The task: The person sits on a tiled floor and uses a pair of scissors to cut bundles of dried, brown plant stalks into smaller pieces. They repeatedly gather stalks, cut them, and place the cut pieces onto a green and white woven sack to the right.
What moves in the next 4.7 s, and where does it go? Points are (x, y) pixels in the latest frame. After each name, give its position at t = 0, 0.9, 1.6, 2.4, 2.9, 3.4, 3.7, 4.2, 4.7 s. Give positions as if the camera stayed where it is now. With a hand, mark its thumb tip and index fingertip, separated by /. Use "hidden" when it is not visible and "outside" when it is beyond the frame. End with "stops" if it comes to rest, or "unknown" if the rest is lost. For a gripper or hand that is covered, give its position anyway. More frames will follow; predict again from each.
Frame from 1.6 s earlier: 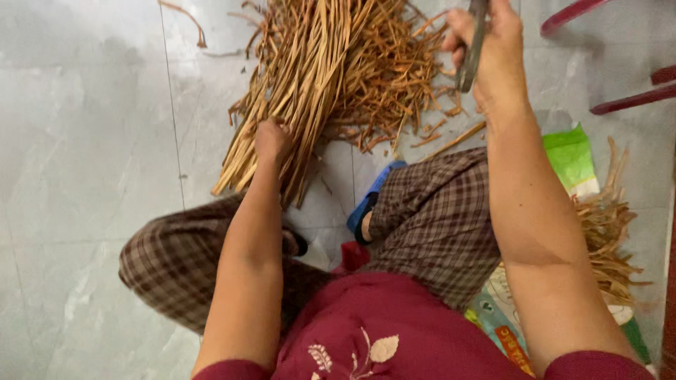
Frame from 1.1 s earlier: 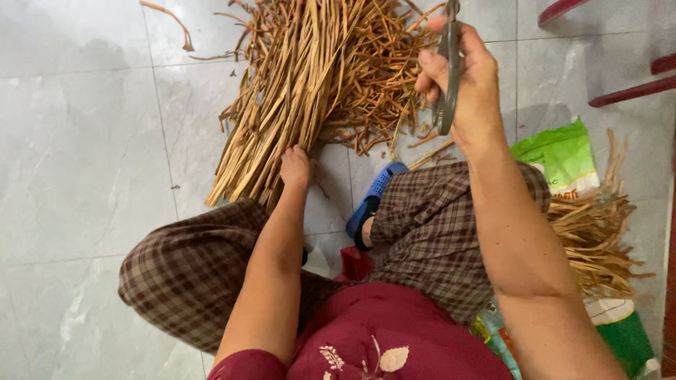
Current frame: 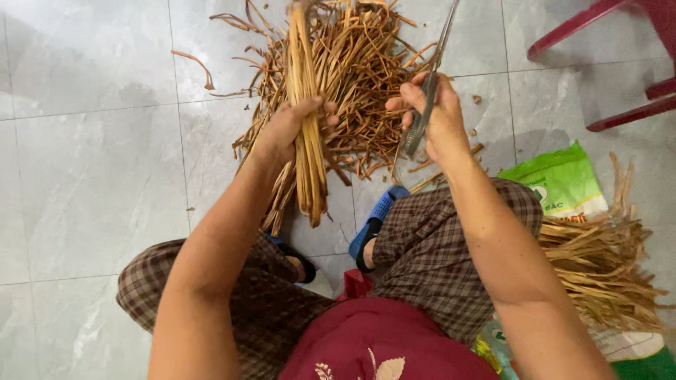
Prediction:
large metal scissors: (428, 87) (410, 87) (357, 123) (400, 125) (351, 135) (405, 93) (437, 101) (448, 85) (480, 93)
bundle of dried stalks: (305, 116) (330, 134) (302, 117) (248, 84) (253, 66) (319, 97) (353, 110) (386, 121) (335, 100)
left hand: (317, 99)/(322, 101) (348, 127)/(353, 122) (313, 85)/(322, 92) (193, 31)/(212, 34) (189, 25)/(207, 25) (288, 54)/(305, 64) (348, 85)/(365, 93) (391, 172)/(384, 84) (334, 99)/(343, 133)
right hand: (408, 86)/(415, 81) (388, 98)/(399, 83) (343, 143)/(355, 123) (368, 146)/(391, 113) (329, 154)/(353, 122) (338, 149)/(372, 86) (364, 124)/(395, 80) (386, 133)/(389, 90) (449, 90)/(455, 77)

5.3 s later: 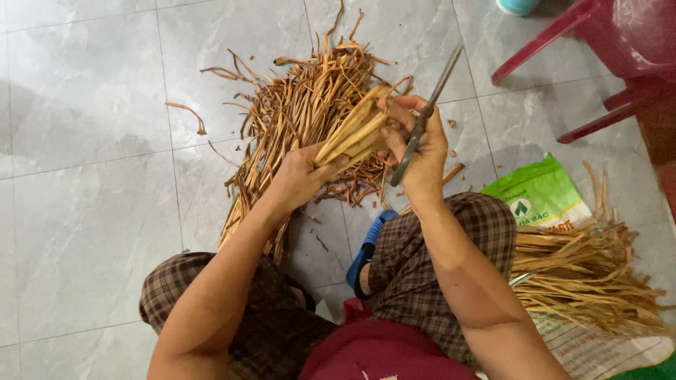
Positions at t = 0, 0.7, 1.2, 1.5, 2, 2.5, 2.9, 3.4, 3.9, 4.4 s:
large metal scissors: (425, 116) (415, 121) (414, 122) (426, 115) (475, 111) (428, 114) (452, 108) (465, 105) (390, 136) (390, 137)
bundle of dried stalks: (327, 151) (333, 150) (337, 155) (340, 156) (337, 145) (343, 156) (340, 153) (297, 130) (265, 121) (269, 118)
left hand: (344, 159)/(342, 152) (349, 164)/(348, 162) (350, 176)/(344, 168) (351, 188)/(352, 164) (345, 168)/(343, 148) (354, 179)/(349, 131) (355, 182)/(355, 152) (311, 139)/(309, 138) (282, 130)/(275, 127) (286, 135)/(282, 130)
right hand: (385, 130)/(400, 104) (379, 133)/(398, 117) (379, 142)/(399, 114) (392, 128)/(412, 109) (420, 112)/(450, 99) (388, 126)/(412, 104) (408, 118)/(436, 94) (420, 120)/(460, 73) (371, 172)/(373, 123) (370, 166)/(385, 113)

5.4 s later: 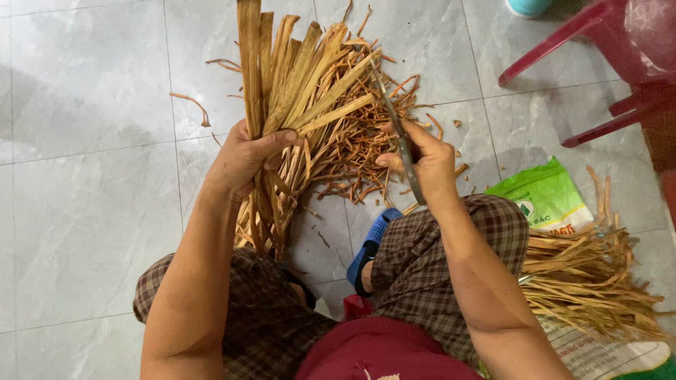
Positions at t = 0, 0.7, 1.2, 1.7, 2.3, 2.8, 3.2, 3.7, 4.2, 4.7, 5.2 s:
large metal scissors: (399, 132) (400, 140) (398, 139) (437, 121) (410, 138) (396, 120) (381, 125) (533, 126) (382, 230) (409, 230) (405, 139)
bundle of dried stalks: (280, 121) (298, 136) (304, 136) (312, 139) (317, 146) (353, 157) (356, 168) (455, 128) (284, 162) (267, 170) (248, 113)
left hand: (294, 136)/(288, 129) (303, 143)/(308, 149) (309, 143)/(309, 154) (325, 167)/(324, 136) (321, 175)/(324, 145) (354, 189)/(355, 177) (370, 202)/(368, 187) (347, 152)/(391, 184) (237, 76)/(249, 78) (230, 80)/(243, 82) (264, 112)/(263, 136)
right hand: (376, 161)/(388, 122) (378, 160)/(381, 122) (378, 159)/(385, 133) (406, 139)/(430, 93) (390, 163)/(396, 117) (369, 169)/(357, 150) (350, 172)/(351, 162) (468, 129)/(487, 100) (354, 265)/(357, 232) (385, 269)/(387, 203) (392, 167)/(387, 126)

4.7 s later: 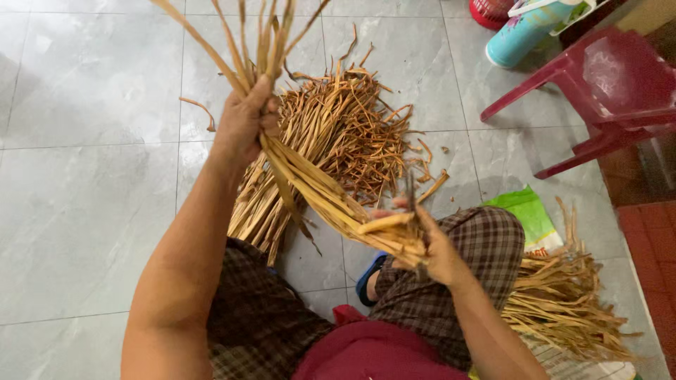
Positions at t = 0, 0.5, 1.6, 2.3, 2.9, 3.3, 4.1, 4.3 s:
large metal scissors: (415, 222) (414, 142) (429, 125) (422, 131) (428, 133) (431, 136) (438, 132) (423, 136)
bundle of dried stalks: (290, 158) (280, 105) (300, 120) (312, 131) (309, 135) (311, 146) (303, 143) (295, 145)
left hand: (267, 76)/(275, 80) (294, 105)/(290, 127) (306, 130)/(300, 145) (314, 148)/(306, 159) (303, 148)/(294, 167) (303, 157)/(293, 176) (296, 156)/(284, 174) (291, 153)/(278, 172)
right hand: (392, 257)/(396, 196) (402, 165)/(398, 130) (416, 140)/(411, 126) (418, 143)/(406, 124) (422, 145)/(410, 131) (407, 156)/(416, 124) (415, 149)/(424, 128) (409, 145)/(404, 135)

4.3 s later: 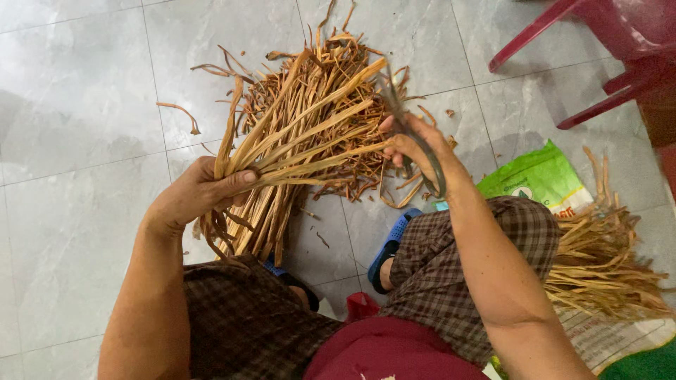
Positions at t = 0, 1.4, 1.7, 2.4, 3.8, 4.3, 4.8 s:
large metal scissors: (405, 127) (419, 113) (380, 141) (371, 133) (350, 160) (375, 129) (378, 124)
bundle of dried stalks: (259, 164) (245, 167) (196, 151) (215, 167) (279, 207) (281, 204) (276, 200)
left hand: (255, 176)/(247, 196) (234, 177)/(240, 189) (176, 160)/(198, 165) (186, 168)/(199, 185) (257, 226)/(258, 232) (261, 221)/(250, 235) (253, 215)/(246, 229)
right hand: (390, 141)/(384, 127) (408, 120)/(396, 110) (375, 162)/(360, 150) (360, 137)/(355, 127) (345, 168)/(325, 160) (357, 145)/(360, 118) (364, 146)/(363, 122)

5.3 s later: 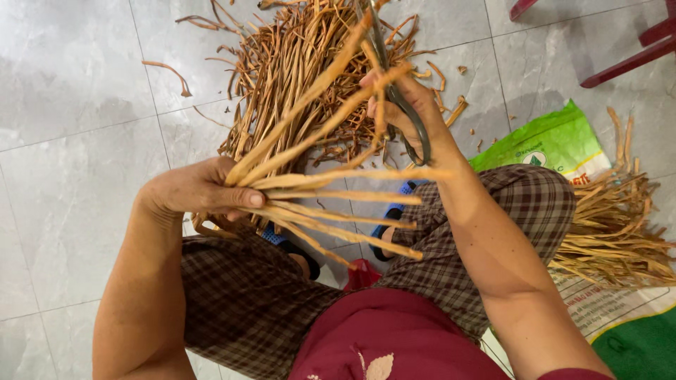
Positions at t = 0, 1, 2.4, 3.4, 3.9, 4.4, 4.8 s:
large metal scissors: (391, 84) (309, 138) (366, 103) (338, 105) (535, 200) outside (512, 199)
bundle of dried stalks: (280, 179) (246, 88) (266, 90) (294, 78) (504, 177) (656, 249) (549, 199)
left hand: (261, 201)/(252, 214) (256, 62)/(268, 85) (241, 31)/(247, 49) (308, 127)/(294, 122) (361, 177)/(361, 116) (308, 143)/(303, 113) (298, 144)/(295, 115)
right hand: (374, 110)/(366, 79) (287, 185)/(292, 115) (356, 95)/(348, 87) (322, 118)/(322, 97) unknown

